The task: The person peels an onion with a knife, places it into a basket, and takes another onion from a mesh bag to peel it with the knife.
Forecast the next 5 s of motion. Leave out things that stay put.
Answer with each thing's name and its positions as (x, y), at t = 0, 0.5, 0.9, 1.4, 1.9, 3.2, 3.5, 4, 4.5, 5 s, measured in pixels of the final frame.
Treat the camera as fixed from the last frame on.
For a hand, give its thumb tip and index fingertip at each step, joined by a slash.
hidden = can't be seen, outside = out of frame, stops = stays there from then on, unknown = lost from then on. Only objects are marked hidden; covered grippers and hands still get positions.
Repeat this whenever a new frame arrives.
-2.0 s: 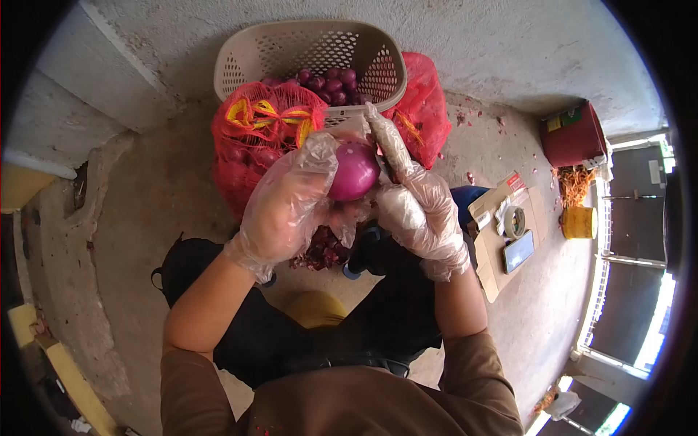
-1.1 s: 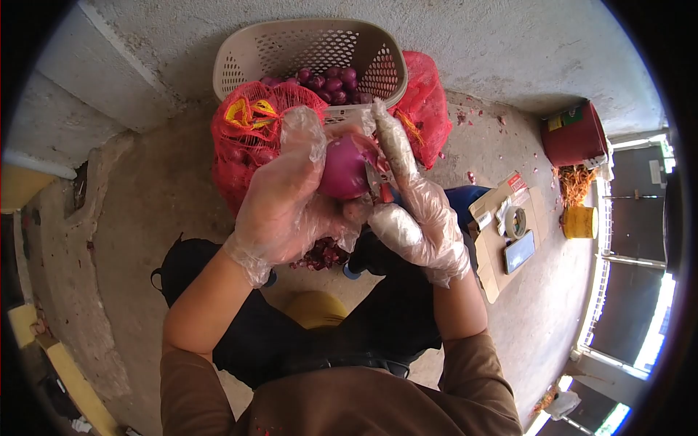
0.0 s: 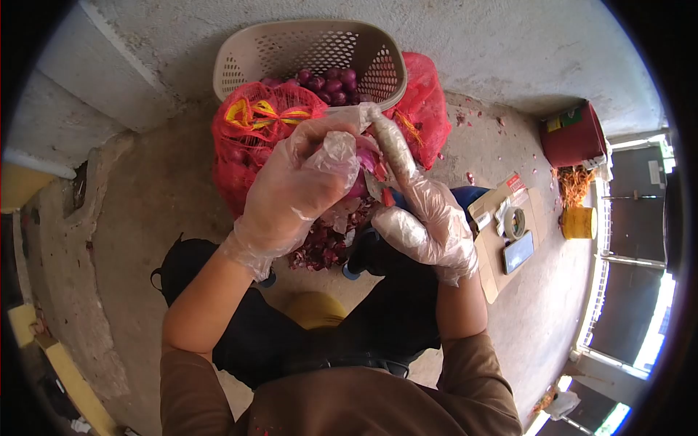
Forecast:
peeled purple onion: (351, 172) (354, 175) (352, 174) (348, 166) (345, 169) (343, 179) (346, 176) (340, 157) (330, 141) (335, 156)
small blue-handled knife: (382, 193) (389, 196) (381, 180) (406, 180) (381, 181) (373, 188) (378, 184) (407, 159) (401, 168) (373, 186)
left hand: (340, 168)/(350, 117) (349, 179)/(357, 127) (338, 164)/(348, 122) (337, 167)/(352, 111) (335, 162)/(348, 115) (333, 161)/(352, 129) (331, 161)/(351, 124) (307, 146)/(336, 116) (307, 143)/(343, 104) (316, 150)/(352, 113)
right hand: (373, 221)/(383, 122) (378, 220)/(382, 128) (375, 208)/(372, 133) (387, 209)/(393, 121) (379, 212)/(373, 137) (381, 222)/(363, 161) (384, 210)/(363, 157) (404, 186)/(392, 126) (392, 185)/(415, 92) (362, 213)/(365, 125)

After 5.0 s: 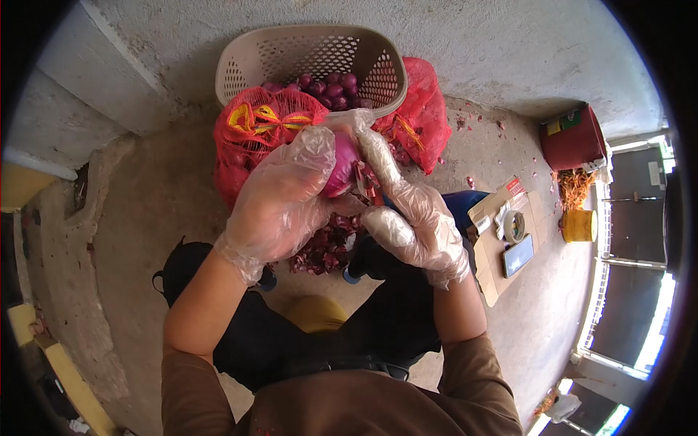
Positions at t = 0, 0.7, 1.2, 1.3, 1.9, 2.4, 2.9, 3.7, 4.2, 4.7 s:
peeled purple onion: (337, 163) (337, 167) (337, 156) (328, 152) (339, 161) (336, 163) (329, 163) (345, 161) stops
small blue-handled knife: (374, 193) (400, 178) (387, 180) (364, 187) (403, 164) (378, 182) (408, 175) (409, 179) (385, 199) (399, 181)
left hand: (318, 158)/(354, 121) (321, 169)/(337, 113) (335, 168)/(337, 93) (351, 165)/(343, 102) (326, 164)/(340, 106) (332, 163)/(338, 107) (301, 155)/(328, 97) (327, 165)/(336, 99) (361, 197)/(336, 114) (360, 201)/(332, 130)
right hand: (363, 219)/(366, 133) (388, 194)/(394, 109) (377, 201)/(365, 136) (364, 208)/(352, 138) (391, 179)/(393, 108) (372, 206)/(362, 160) (397, 195)/(393, 132) (392, 208)/(394, 123) (382, 223)/(379, 134) (389, 201)/(382, 135)

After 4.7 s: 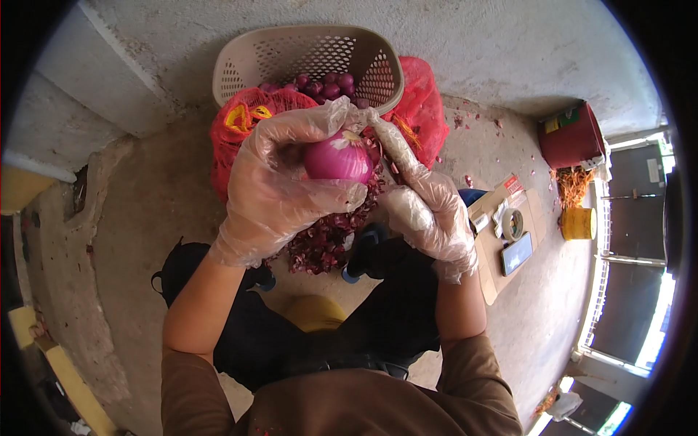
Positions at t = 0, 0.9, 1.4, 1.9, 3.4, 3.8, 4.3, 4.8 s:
peeled purple onion: (338, 160) (338, 161) (341, 159) (338, 160) (336, 162) (339, 163) (341, 166) (348, 172)
small blue-handled knife: (394, 179) (384, 193) (399, 182) (374, 181) (371, 181) (403, 161) (372, 194) (390, 165)
left hand: (354, 198)/(325, 128) (334, 179)/(320, 110) (329, 172)/(324, 102) (334, 179)/(318, 104) (301, 143)/(347, 114) (308, 142)/(341, 123) (329, 151)/(341, 127) (328, 155)/(339, 115)
right hand: (384, 198)/(376, 133) (372, 211)/(384, 109) (383, 196)/(385, 117) (361, 206)/(360, 136) (363, 215)/(356, 157) (383, 184)/(381, 124) (362, 224)/(373, 123) (379, 184)/(376, 118)

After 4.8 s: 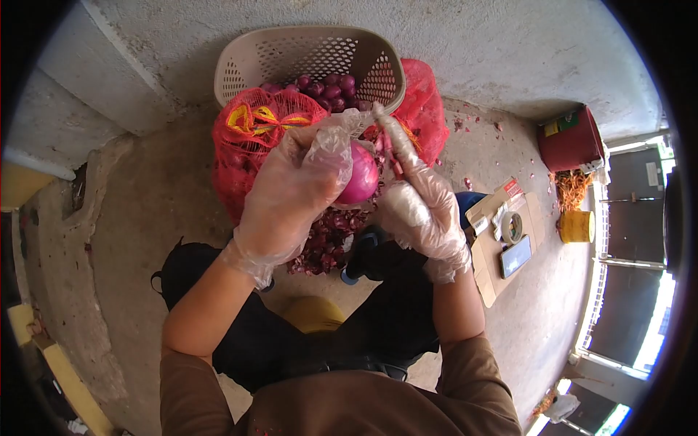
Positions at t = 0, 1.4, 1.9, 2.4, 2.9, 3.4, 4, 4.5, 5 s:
peeled purple onion: (353, 174) (350, 178) (357, 176) (349, 170) (357, 186) (336, 219) (337, 226) (318, 169) (305, 70)
small blue-handled knife: (395, 168) (372, 182) (385, 169) (404, 195) (389, 184) (392, 190) (387, 195) (403, 155) (394, 171)
left hand: (335, 157)/(344, 117) (348, 158)/(357, 128) (340, 159)/(356, 128) (316, 139)/(356, 132) (337, 157)/(365, 142) (364, 244)/(377, 168) (359, 244)/(356, 167) (343, 165)/(330, 150) (292, 40)/(287, 37)
right hand: (384, 187)/(381, 121) (369, 216)/(360, 144) (380, 187)/(363, 143) (383, 210)/(393, 115) (381, 205)/(369, 146) (377, 204)/(397, 128) (383, 211)/(391, 148) (400, 173)/(406, 129) (392, 183)/(390, 136)

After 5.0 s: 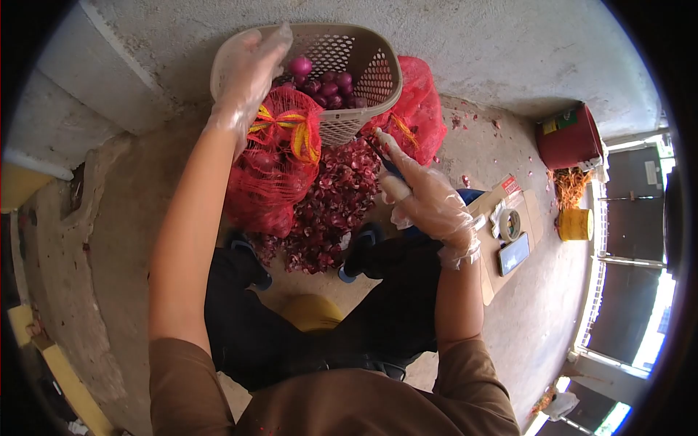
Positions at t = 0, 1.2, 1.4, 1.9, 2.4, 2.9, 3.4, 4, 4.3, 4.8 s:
peeled purple onion: (300, 66) (295, 82) stops
small blue-handled knife: (389, 167) (369, 181) (368, 184) (368, 173) (377, 164) (362, 181) (359, 180) (353, 174) (356, 177) (385, 162)
red onion with dry skin: hidden hidden hidden hidden (251, 110) (327, 152) (328, 166) (321, 174) (320, 180) (341, 173)
red mesh onion bag with yellow tie: (270, 155) (250, 151) (254, 150) (255, 149) (244, 146) stops
left hand: (287, 36)/(282, 34) (315, 150)/(306, 148) (273, 155)/(265, 142) (269, 161)/(259, 148) (270, 119)/(269, 101) (290, 118)/(336, 119) (302, 155)/(347, 135) (292, 125)/(319, 117) (301, 130)/(327, 132) (320, 166)/(352, 133)
right hand: (387, 180)/(385, 132) (367, 198)/(363, 145) (369, 201)/(363, 150) (368, 198)/(367, 147) (368, 183)/(382, 118) (347, 200)/(381, 111) (344, 199)/(358, 124) (340, 193)/(341, 128) (347, 194)/(339, 139) (397, 153)/(361, 127)

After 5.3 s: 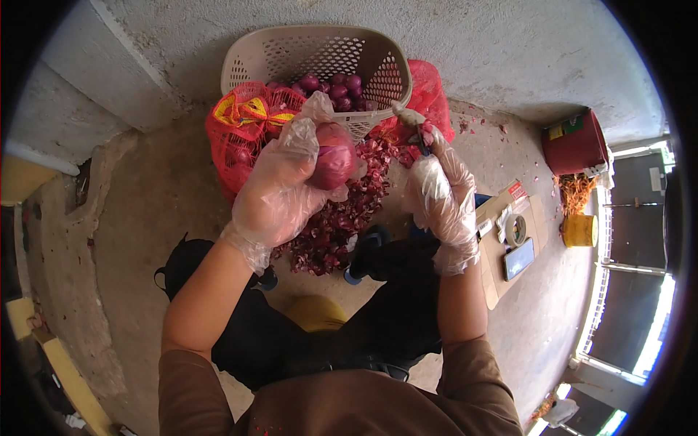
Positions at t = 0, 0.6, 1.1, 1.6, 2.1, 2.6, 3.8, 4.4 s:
small blue-handled knife: (422, 147) (368, 179) (370, 173) (368, 172) (371, 170) (394, 161) (407, 164) (387, 167)
red onion with dry skin: (329, 156) (330, 169) (329, 155) (338, 171) (335, 173) (336, 146) (330, 151) (348, 157)
left hand: (304, 158)/(327, 111) (316, 167)/(331, 106) (342, 182)/(333, 110) (315, 159)/(343, 125) (305, 126)/(347, 136) (305, 129)/(335, 114) (300, 135)/(327, 109) (314, 144)/(339, 113)
right hand: (413, 162)/(408, 115) (368, 197)/(362, 136) (364, 195)/(359, 141) (359, 196)/(356, 134) (358, 187)/(356, 136) (388, 178)/(386, 130) (391, 179)/(394, 116) (374, 185)/(373, 125)

